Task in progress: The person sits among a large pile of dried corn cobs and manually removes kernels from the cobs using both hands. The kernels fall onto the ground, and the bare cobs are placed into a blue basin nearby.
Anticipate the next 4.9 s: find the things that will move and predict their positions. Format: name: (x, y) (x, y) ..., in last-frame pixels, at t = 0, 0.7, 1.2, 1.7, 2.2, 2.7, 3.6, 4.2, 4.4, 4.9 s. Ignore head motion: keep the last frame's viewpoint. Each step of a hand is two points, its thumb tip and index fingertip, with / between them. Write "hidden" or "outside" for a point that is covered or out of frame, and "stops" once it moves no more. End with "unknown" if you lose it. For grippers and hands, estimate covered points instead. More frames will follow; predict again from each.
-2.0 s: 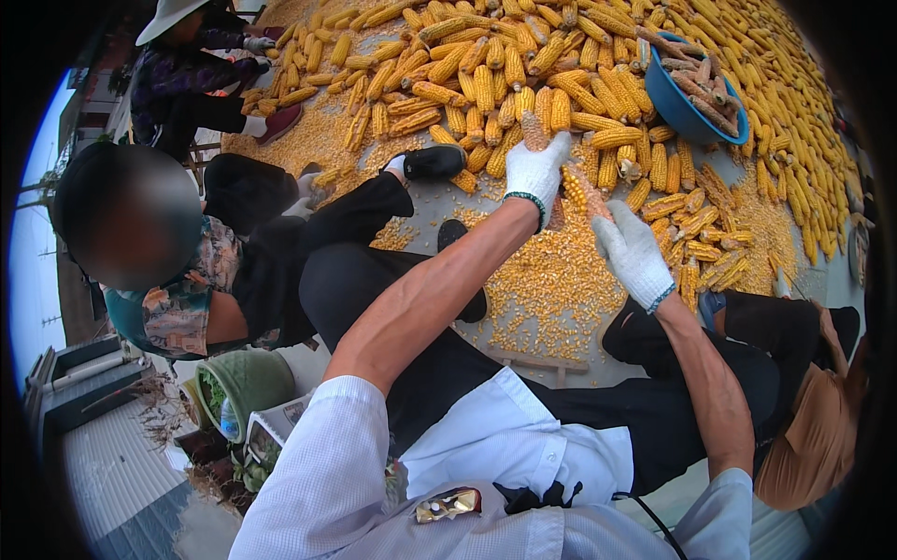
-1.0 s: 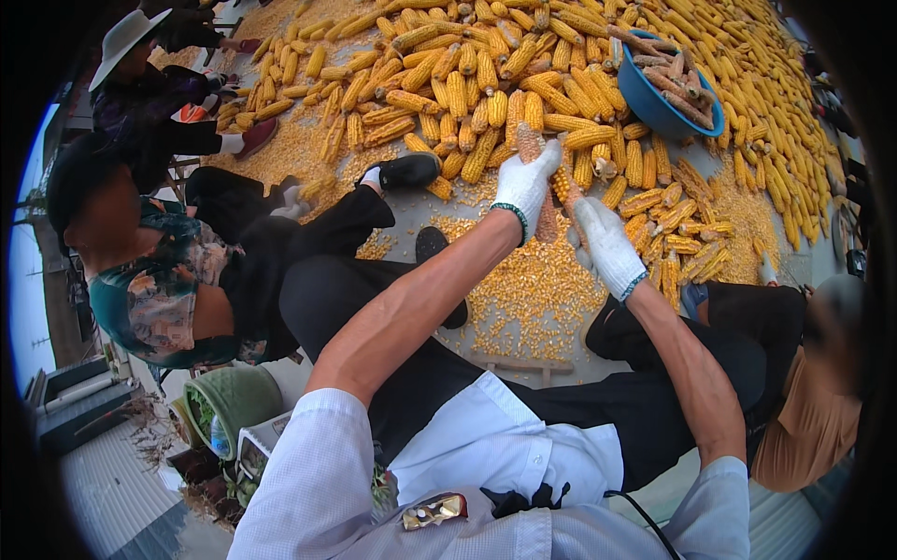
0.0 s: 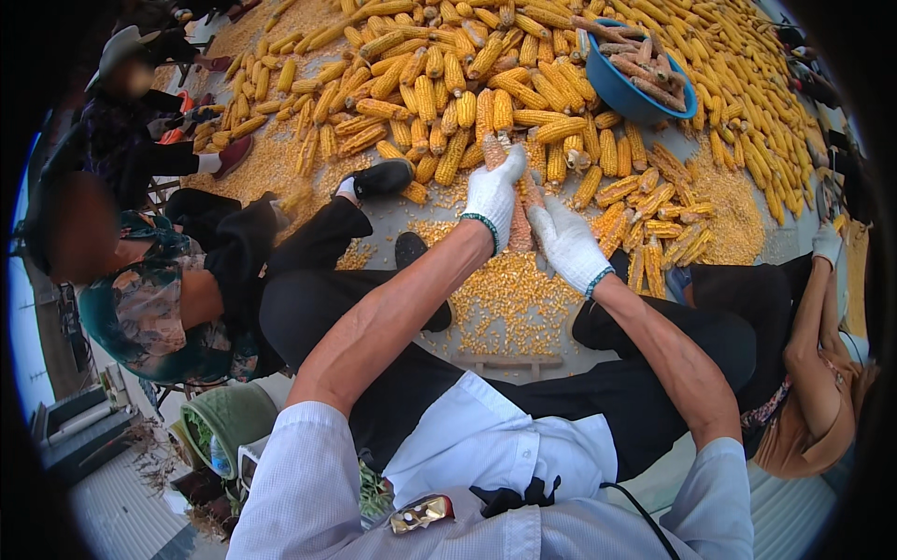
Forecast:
bare reddish corn cob: (507, 193) (504, 185) (492, 168) (486, 165) (498, 178) (494, 179) (491, 174) (499, 179) stops
corn cob with few kernels: (533, 200) (533, 194) (525, 182) (525, 183) (534, 189) (534, 187) (529, 181) (531, 183) (526, 179) (542, 192)
left hand: (517, 144)/(528, 163) (517, 130)/(526, 144) (499, 119)/(516, 140) (503, 123)/(510, 143) (516, 134)/(516, 153) (510, 135)/(512, 157) (506, 136)/(506, 148) (502, 128)/(516, 147) (504, 129)/(514, 148) (507, 133)/(509, 145)
right hand: (532, 205)/(536, 220) (536, 205)/(548, 213) (534, 205)/(545, 214) (536, 207)/(543, 210) (543, 218)/(560, 203) (546, 207)/(556, 199) (539, 199)/(547, 208) (539, 191)/(549, 199) (536, 190)/(544, 203) (551, 177)/(531, 197)

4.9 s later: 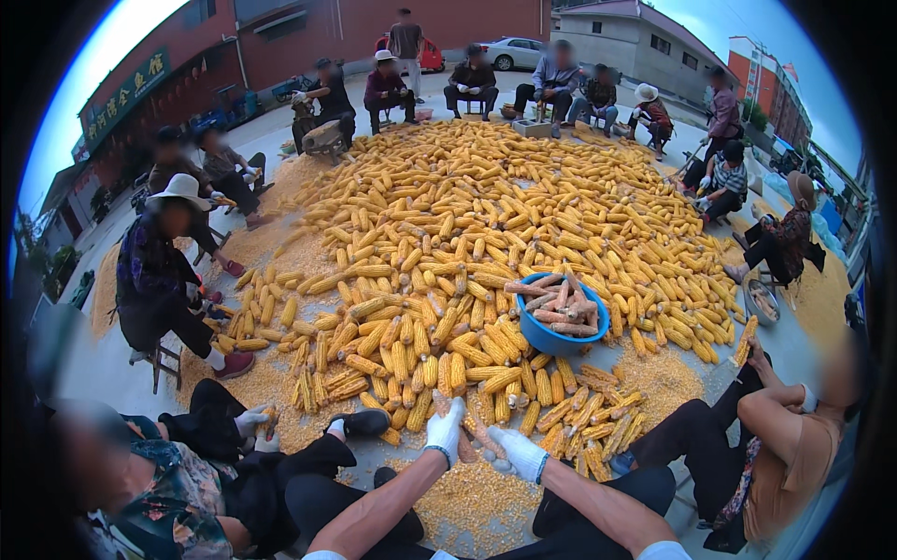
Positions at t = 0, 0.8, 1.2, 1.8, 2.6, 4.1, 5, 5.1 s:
corn cob with few kernels: (485, 438) (480, 421) (477, 429) (483, 428) (467, 430) stops
right hand: (490, 428)/(477, 443) (483, 425)/(481, 442) (478, 431)/(475, 441) (487, 418)/(485, 442) (468, 438)/(476, 456) (473, 431)/(467, 448) (468, 445)/(472, 455) (469, 444)/(469, 455)

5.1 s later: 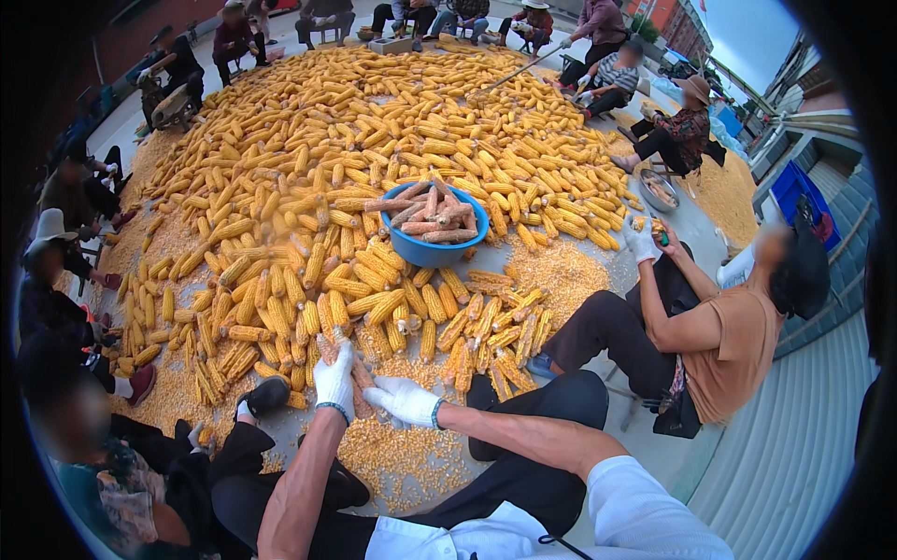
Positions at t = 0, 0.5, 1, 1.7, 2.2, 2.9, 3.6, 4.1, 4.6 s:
bare reddish corn cob: (346, 378) (339, 373) (344, 377) (355, 373) (344, 369) (331, 363) (330, 356) (316, 359) (316, 360)
corn cob with few kernels: (364, 378) (362, 368) (366, 377) (374, 377) (366, 365) (364, 362) (341, 367) (335, 362) (329, 354)
left hand: (347, 343)/(350, 348) (341, 337)/(346, 343) (352, 343)/(353, 345) (363, 348)/(361, 349) (343, 335)/(348, 341) (335, 333)/(335, 331) (332, 324)/(338, 319) (319, 327)/(322, 323) (318, 327)/(317, 326)
right hand: (366, 390)/(373, 401) (367, 377)/(374, 395) (366, 389)/(379, 400) (367, 385)/(379, 393) (363, 370)/(369, 392) (366, 374)/(373, 391) (382, 362)/(378, 383) (377, 370)/(383, 383) (374, 370)/(391, 379)

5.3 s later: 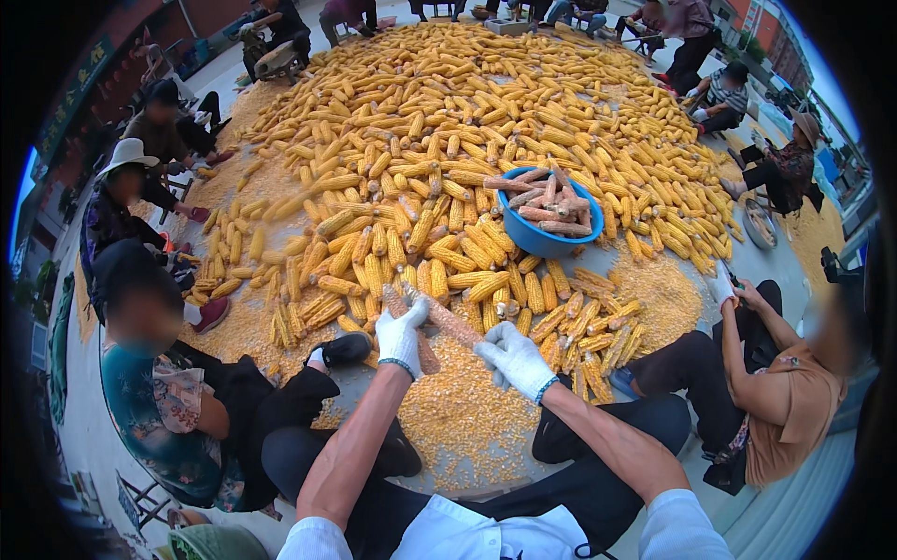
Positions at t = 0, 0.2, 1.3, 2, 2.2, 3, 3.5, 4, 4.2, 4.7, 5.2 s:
bare reddish corn cob: (411, 330) (411, 331) (428, 343) (439, 352) (440, 355) (447, 358) (445, 355) (437, 350) (420, 343) (422, 349) (430, 355)
corn cob with few kernels: (450, 323) (451, 325) (507, 291) (532, 221) (544, 212) stops
left hand: (423, 299)/(420, 295) (421, 300)/(417, 295) (437, 308)/(436, 305) (452, 320)/(454, 320) (455, 326)/(456, 329) (462, 329)/(463, 332) (461, 326)/(462, 327) (454, 320)/(454, 319) (433, 311)/(436, 308) (437, 319)/(439, 320) (448, 325)/(444, 322)
right hand: (477, 347)/(489, 347) (477, 347)/(489, 336) (519, 312)/(511, 330) (531, 235)/(527, 243) (536, 230)/(529, 234) (547, 373)/(569, 339) (550, 379)/(559, 361) (531, 381)/(528, 380) (517, 380)/(517, 386) (509, 357)/(511, 368) (484, 386)/(486, 390)

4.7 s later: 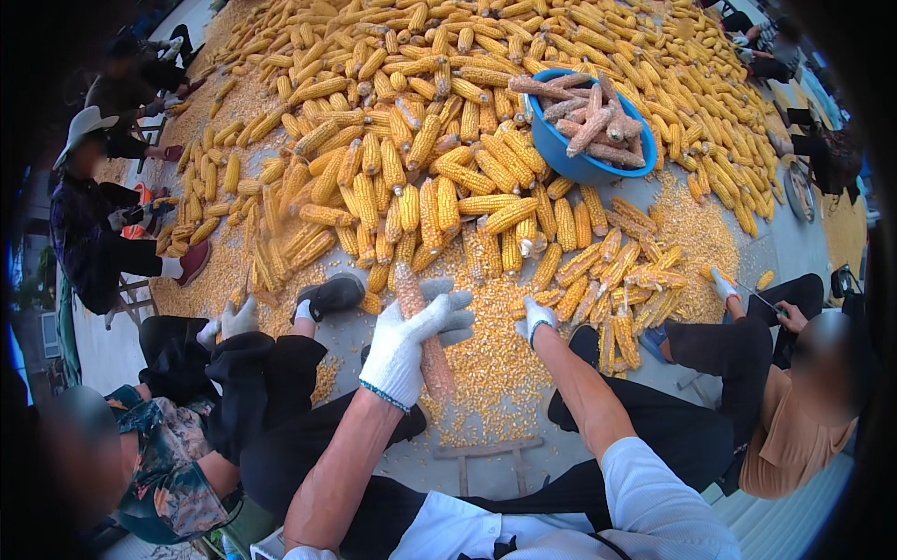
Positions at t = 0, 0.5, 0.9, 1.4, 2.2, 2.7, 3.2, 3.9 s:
bare reddish corn cob: (423, 333) (434, 332) (435, 314) (448, 325) stops
partly shelled yellow corn cob: hidden (502, 345) (483, 304) (492, 354) (485, 318) (487, 345) (493, 350) (487, 332)
left hand: (443, 296)/(445, 285) (458, 296)/(453, 283) (454, 280)/(441, 262) (478, 298)/(473, 272) (469, 272)/(470, 264) (482, 290)/(467, 263) (474, 287)/(455, 260) (466, 280)/(459, 275)
right hand: (525, 294)/(527, 306) (497, 334)/(498, 336) (484, 327)/(493, 318) (500, 356)/(497, 347) (482, 340)/(495, 294) (491, 333)/(481, 321) (504, 327)/(480, 346) (476, 349)/(496, 328)

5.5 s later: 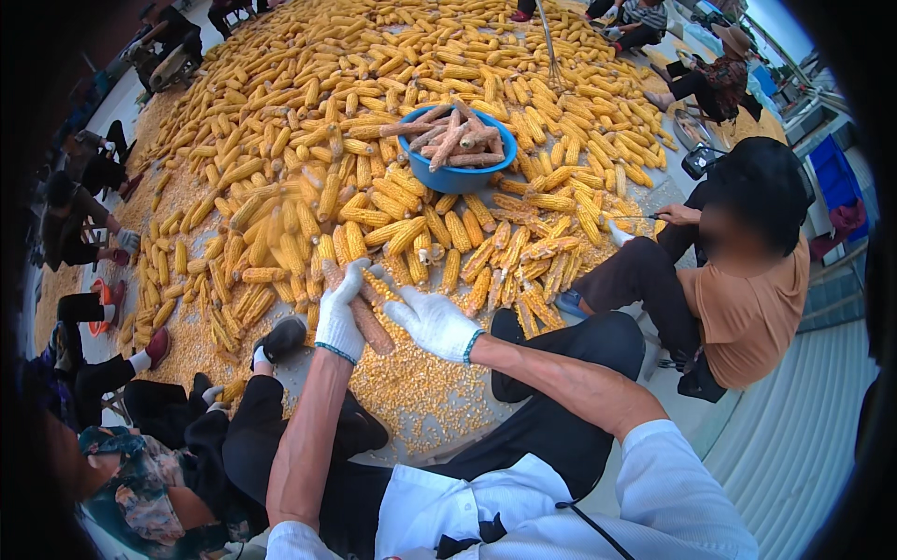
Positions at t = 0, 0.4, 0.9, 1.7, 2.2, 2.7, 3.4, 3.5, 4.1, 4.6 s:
partly shelled yellow corn cob: (383, 294) (383, 293) (385, 296) (388, 298) (387, 297) (387, 293) (402, 293) (400, 292) (399, 292) (387, 302)
left hand: (348, 266)/(363, 263) (353, 268)/(369, 266) (355, 269)/(369, 268) (357, 270)/(373, 269) (357, 270)/(374, 270) (364, 269)/(375, 270) (369, 265)/(377, 262) (365, 261)/(374, 259) (381, 269)/(380, 270) (358, 271)/(361, 274)
right hand: (389, 309)/(402, 302) (391, 307)/(407, 305) (391, 310)/(404, 300) (394, 310)/(406, 306) (394, 310)/(409, 308) (400, 299)/(411, 304) (412, 282)/(410, 307) (410, 281)/(409, 308) (395, 310)/(412, 291) (392, 290)/(394, 294)

